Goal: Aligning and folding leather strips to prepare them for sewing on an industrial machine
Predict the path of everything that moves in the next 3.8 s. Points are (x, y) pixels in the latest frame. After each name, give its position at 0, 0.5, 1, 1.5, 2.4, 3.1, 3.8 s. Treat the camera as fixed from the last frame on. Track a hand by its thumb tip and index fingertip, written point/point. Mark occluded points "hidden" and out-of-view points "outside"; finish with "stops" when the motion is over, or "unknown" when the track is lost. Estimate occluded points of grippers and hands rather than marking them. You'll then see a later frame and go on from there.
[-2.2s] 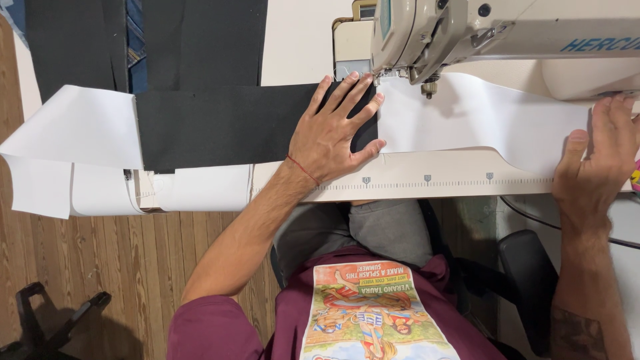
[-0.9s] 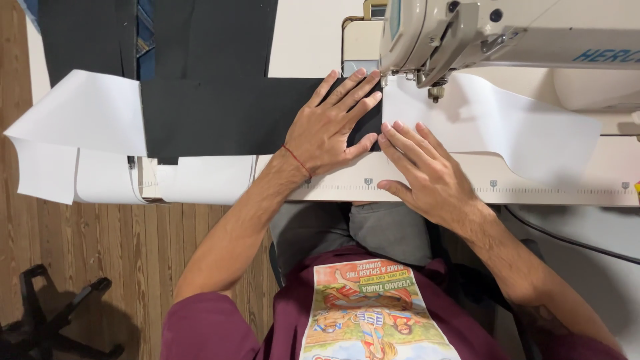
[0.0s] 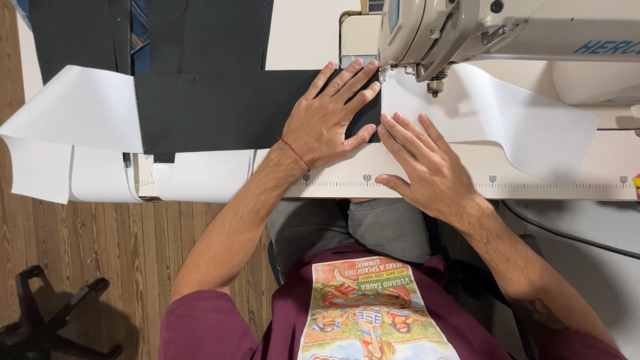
black leather strip with white ends: (258, 110) (258, 87) (257, 78) (257, 78) (258, 60) (255, 56) (258, 42)
left hand: (376, 125)/(379, 84) (374, 105)/(378, 63) (378, 104)/(379, 55) (377, 106)/(380, 54) (380, 86)/(377, 48) (379, 80)/(376, 56) (383, 70)/(382, 36)
right hand: (372, 177)/(378, 129) (371, 160)/(380, 109) (371, 155)/(382, 111) (370, 154)/(380, 111) (373, 144)/(386, 89) (570, 160)/(617, 130) (577, 141)/outside

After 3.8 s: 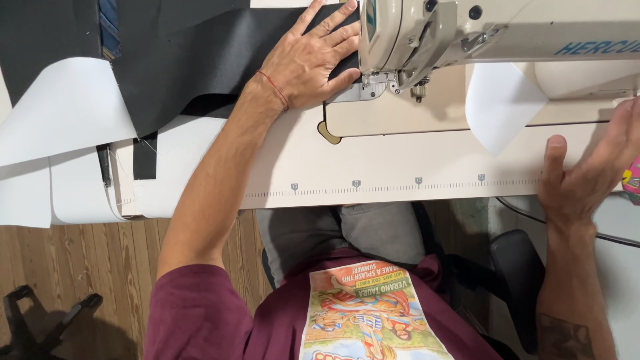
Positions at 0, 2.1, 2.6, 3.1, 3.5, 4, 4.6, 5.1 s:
black leather strip with white ends: (235, 52) hidden (224, 113) (217, 129) (187, 118) (202, 123) (181, 120) (112, 103)
right hand: (559, 139)/(628, 105) (136, 204)/(91, 136) (519, 168)/(607, 138) (523, 154)/(577, 141) (390, 214)/(404, 198) (259, 72)/(279, 92) (236, 81)/(252, 77) (175, 139)/(176, 86)

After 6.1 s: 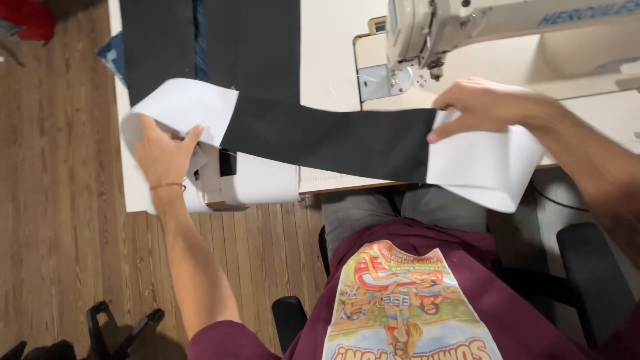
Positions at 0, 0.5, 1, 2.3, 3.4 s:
black leather strip with white ends: (328, 138) (317, 133) (313, 136) (308, 137) (305, 129)
left hand: (200, 129)/(163, 130) (412, 160)/(419, 136) (406, 153)/(404, 137) (406, 147)/(400, 106) (405, 136)/(396, 91)
right hand: (428, 140)/(460, 121) (415, 116)/(432, 102) (429, 133)/(434, 93) (405, 143)/(405, 108) (403, 132)/(401, 97)

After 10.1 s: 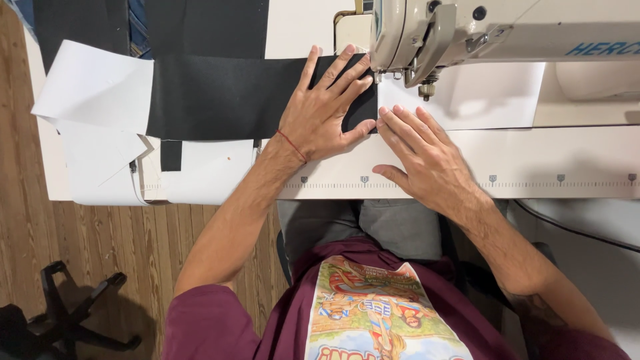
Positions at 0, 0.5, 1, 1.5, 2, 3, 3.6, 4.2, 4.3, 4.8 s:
black leather strip with white ends: (264, 99) (262, 96) (263, 84) (262, 81) (261, 81) (260, 76) (257, 57) (256, 46) stops
left hand: (377, 123)/(370, 80) (378, 120)/(371, 78) (377, 107)/(372, 64) (377, 109)/(372, 60) (376, 109)/(370, 60) (377, 102)/(373, 51) (379, 80)/(373, 32) (377, 70)/(375, 20) stops
right hand: (372, 169)/(377, 122) (371, 168)/(377, 119) (370, 160)/(377, 107) (370, 158)/(377, 118) (371, 157)/(378, 115) (371, 154)/(377, 109) (406, 145)/(420, 99) (573, 127)/outside (572, 128)/outside (573, 126)/outside

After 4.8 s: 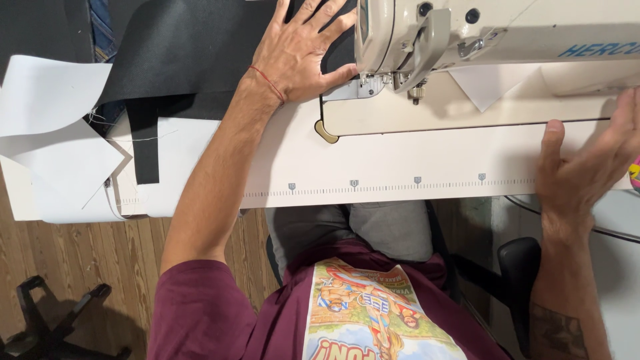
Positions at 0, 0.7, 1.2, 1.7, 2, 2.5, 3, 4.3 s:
black leather strip with white ends: (232, 47) (232, 46) (228, 59) (231, 68) (239, 83) (226, 119) (248, 138) (271, 125)
left hand: (360, 68)/(356, 16) (359, 65)/(357, 12) (360, 36)/outside outside outside (186, 70)/(189, 71) (196, 133)/(193, 129) unknown
right hand: (557, 123)/(630, 96) (563, 125)/outside (566, 125)/(633, 94) (554, 135)/(609, 103) (564, 138)/(616, 105) (379, 164)/(385, 144) (292, 102)/(300, 106) (303, 97)/(321, 110)

